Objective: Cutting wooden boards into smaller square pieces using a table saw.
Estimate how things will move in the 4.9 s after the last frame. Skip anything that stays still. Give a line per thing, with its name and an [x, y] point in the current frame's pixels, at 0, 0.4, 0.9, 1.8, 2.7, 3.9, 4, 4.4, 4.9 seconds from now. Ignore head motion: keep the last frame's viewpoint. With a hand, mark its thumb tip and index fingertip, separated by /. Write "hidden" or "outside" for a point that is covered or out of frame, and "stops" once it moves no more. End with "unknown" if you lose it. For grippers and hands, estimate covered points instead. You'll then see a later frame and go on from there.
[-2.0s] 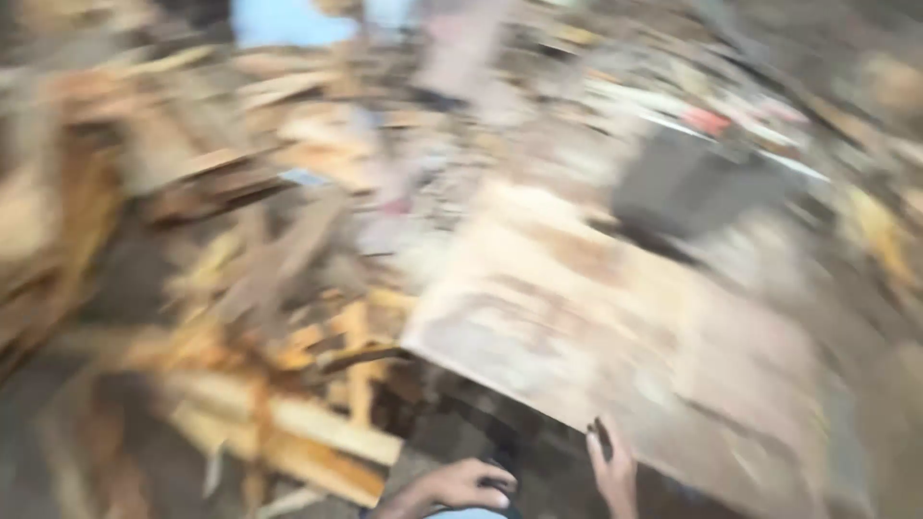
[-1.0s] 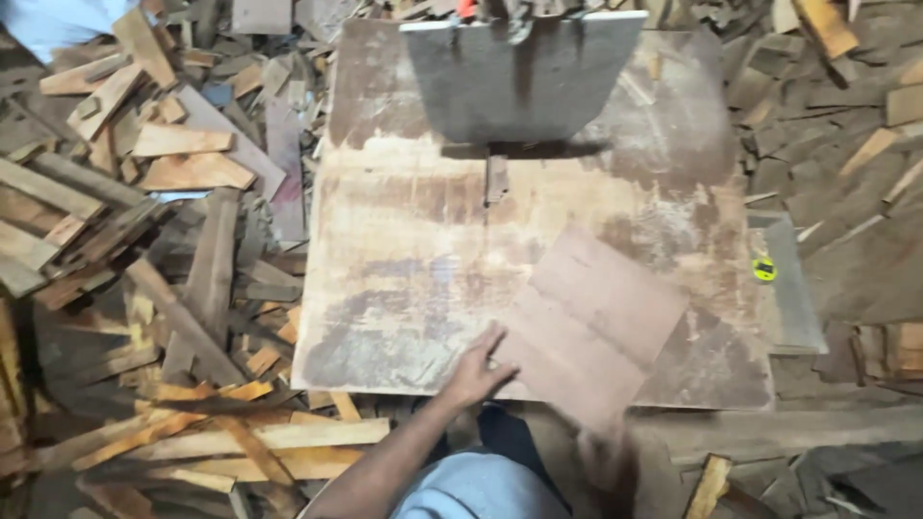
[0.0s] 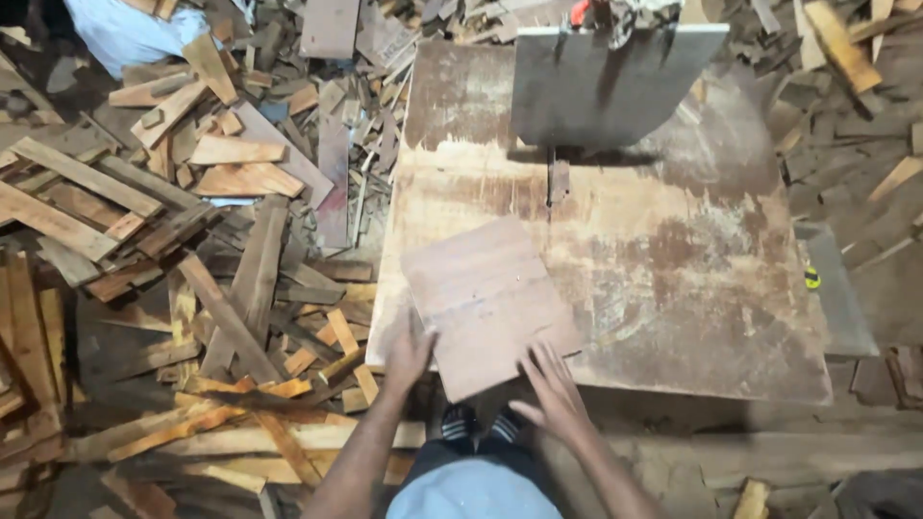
pinkish square plywood board: [490, 307] [486, 281] [482, 258] [484, 239] [485, 202] [484, 127] [486, 128] [473, 189] [495, 317]
left hand: [428, 329]/[405, 306] [446, 284]/[415, 254] [448, 261]/[420, 229] [446, 250]/[421, 218] [448, 213]/[423, 183] [471, 108]/[453, 79] [475, 97]/[461, 72] [428, 160]/[414, 135] [453, 403]/[435, 343]
right hand: [513, 405]/[523, 355] [475, 366]/[475, 317] [464, 340]/[471, 292] [463, 321]/[470, 274] [463, 277]/[471, 232] [480, 193]/[486, 153] [485, 191]/[484, 155] [479, 259]/[475, 226] [525, 418]/[541, 376]

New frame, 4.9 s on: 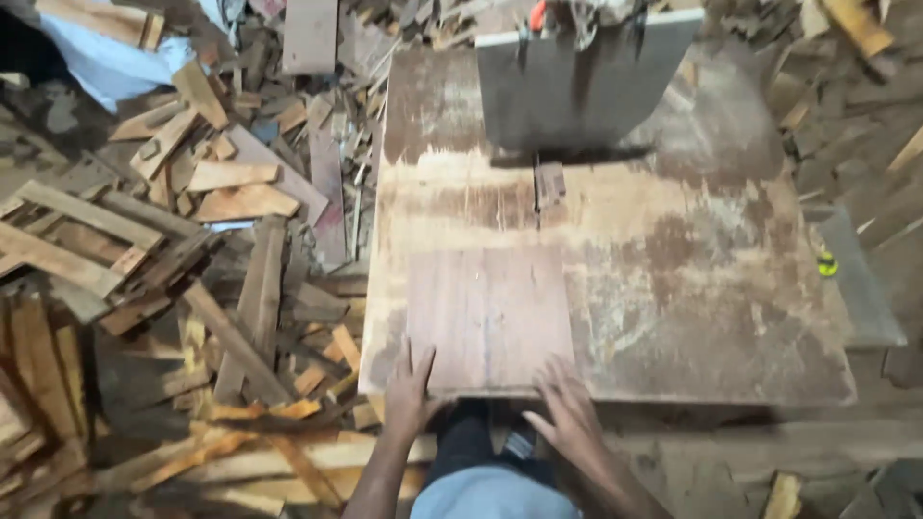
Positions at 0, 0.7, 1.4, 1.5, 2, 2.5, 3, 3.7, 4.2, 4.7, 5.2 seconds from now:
pinkish square plywood board: [486, 319] [492, 282] [491, 272] [490, 269] [491, 264] [489, 251] [489, 240] [489, 222] [487, 203] [484, 179] [484, 161]
left hand: [455, 405]/[433, 347] [461, 356]/[444, 302] [458, 348]/[442, 294] [457, 346]/[441, 292] [458, 340]/[441, 288] [457, 326]/[441, 274] [458, 316]/[441, 264] [459, 295]/[442, 244] [458, 276]/[441, 225] [457, 250]/[440, 200] [458, 228]/[442, 178]
right hand: [527, 416]/[540, 372] [491, 356]/[498, 304] [488, 347]/[495, 293] [488, 345]/[494, 291] [488, 339]/[494, 287] [486, 326]/[492, 272] [487, 315]/[492, 261] [487, 292]/[493, 240] [486, 273]/[491, 221] [481, 246]/[487, 195] [484, 223]/[488, 176]

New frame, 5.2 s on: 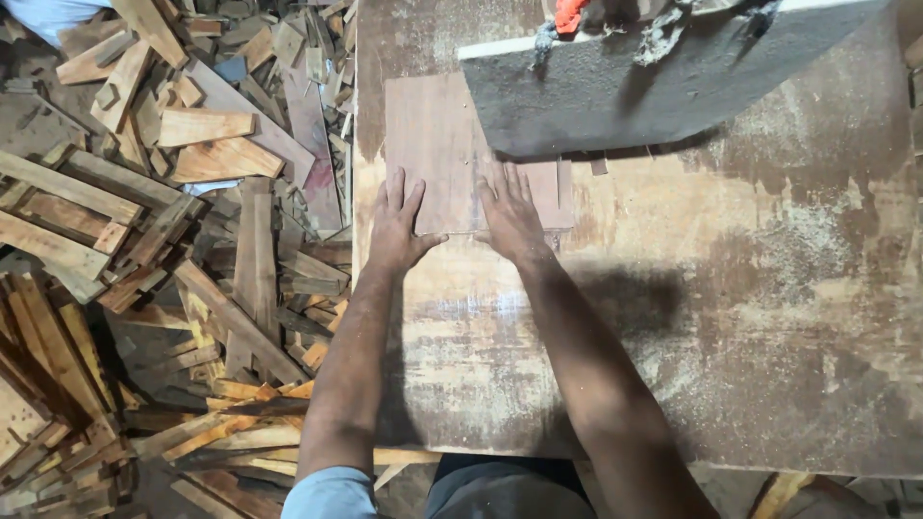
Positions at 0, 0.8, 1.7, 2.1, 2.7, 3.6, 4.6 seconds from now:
pinkish square plywood board: [475, 153] [463, 174] [510, 341] [515, 361] [508, 323] [509, 317] [507, 294]
left hand: [444, 243]/[420, 181] [443, 263]/[415, 210] [456, 414]/[421, 371] [480, 437]/[465, 385] [483, 407]/[460, 354] [483, 399]/[459, 346] [483, 382]/[458, 328]
right hand: [477, 235]/[480, 176] [462, 263]/[474, 192] [543, 435]/[576, 381] [510, 448]/[517, 396] [511, 405]/[511, 352] [512, 399]/[512, 346] [513, 380]/[510, 325]

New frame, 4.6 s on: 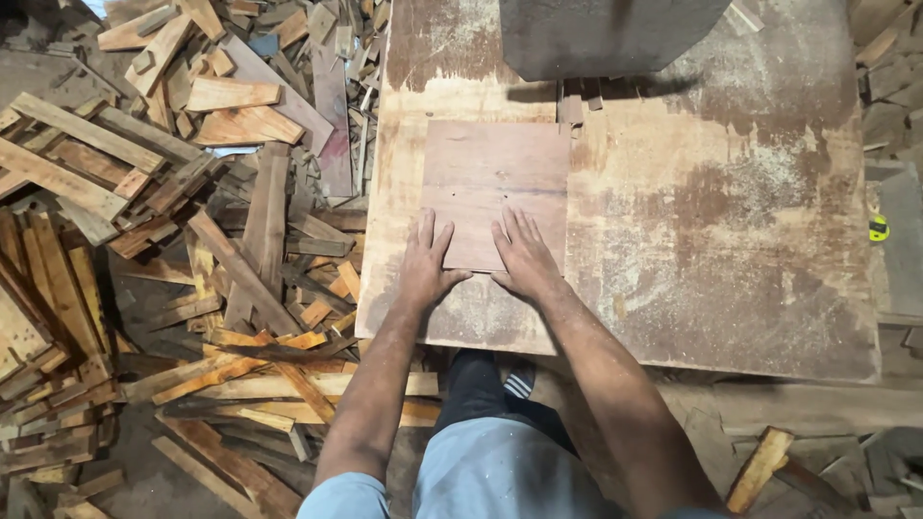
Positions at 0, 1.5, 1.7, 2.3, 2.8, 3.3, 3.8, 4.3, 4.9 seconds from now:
pinkish square plywood board: [495, 195] [502, 152] [503, 145] [503, 130] [502, 121] [504, 112] [505, 98] [504, 78] [512, 76]
left hand: [469, 279]/[451, 223] [477, 234]/[457, 179] [477, 227]/[458, 173] [480, 209]/[459, 154] [481, 199]/[459, 145] [482, 190]/[460, 135] [484, 177]/[463, 121] [488, 157]/[463, 106] [488, 22]/outside
right hand: [496, 278]/[496, 222] [502, 233]/[502, 177] [503, 225]/[502, 171] [507, 202]/[503, 153] [513, 176]/[503, 146] [509, 162]/[505, 137] [511, 150]/[507, 124] [511, 133]/[511, 110] [504, 262]/[520, 227]

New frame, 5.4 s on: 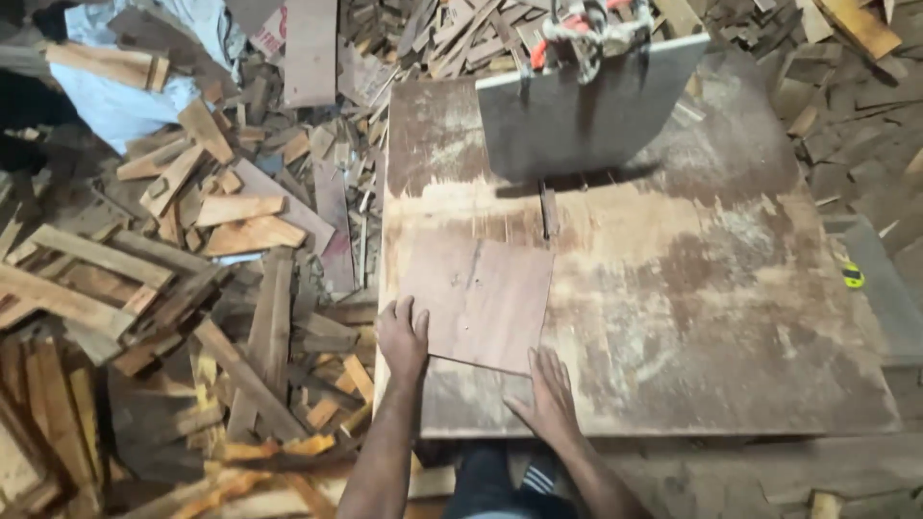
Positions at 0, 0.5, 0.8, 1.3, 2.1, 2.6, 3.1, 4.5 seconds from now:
pinkish square plywood board: [476, 300] [504, 336] [498, 327] [499, 315] [499, 306] [498, 298] [497, 291] [497, 254]
left hand: [426, 313]/[408, 296] [478, 411]/[459, 356] [474, 398]/[452, 346] [474, 387]/[454, 334] [473, 380]/[454, 325] [476, 371]/[454, 319] [475, 365]/[451, 312] [475, 325]/[451, 274]
right hand: [507, 399]/[534, 349] [512, 421]/[517, 370] [493, 403]/[490, 352] [490, 385]/[493, 337] [490, 376]/[492, 327] [490, 368]/[490, 320] [489, 362]/[489, 312] [491, 318]/[489, 276]

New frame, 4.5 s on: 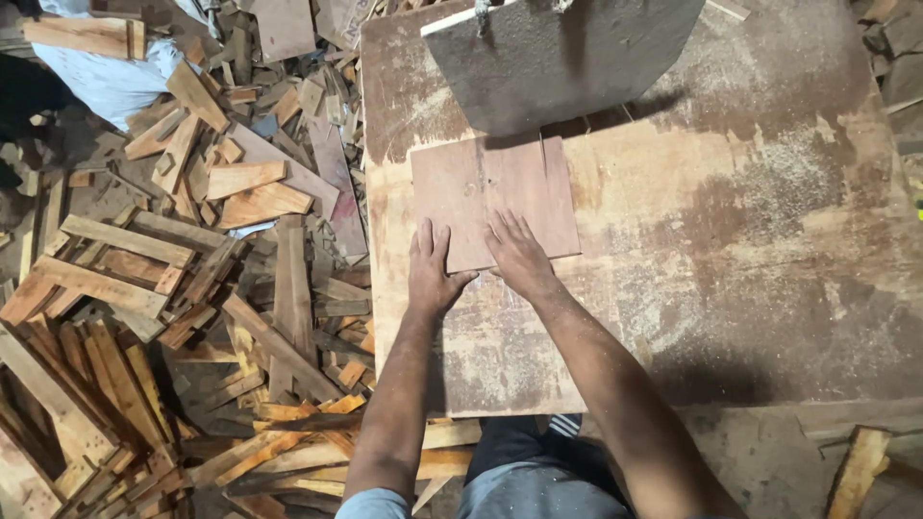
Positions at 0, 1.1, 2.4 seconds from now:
pinkish square plywood board: [493, 199] [490, 175] [477, 141]
left hand: [476, 279]/[444, 227] [475, 251]/[442, 201] [472, 210]/[438, 162]
right hand: [493, 270]/[487, 225] [490, 241]/[483, 199] [489, 177]/[484, 159]

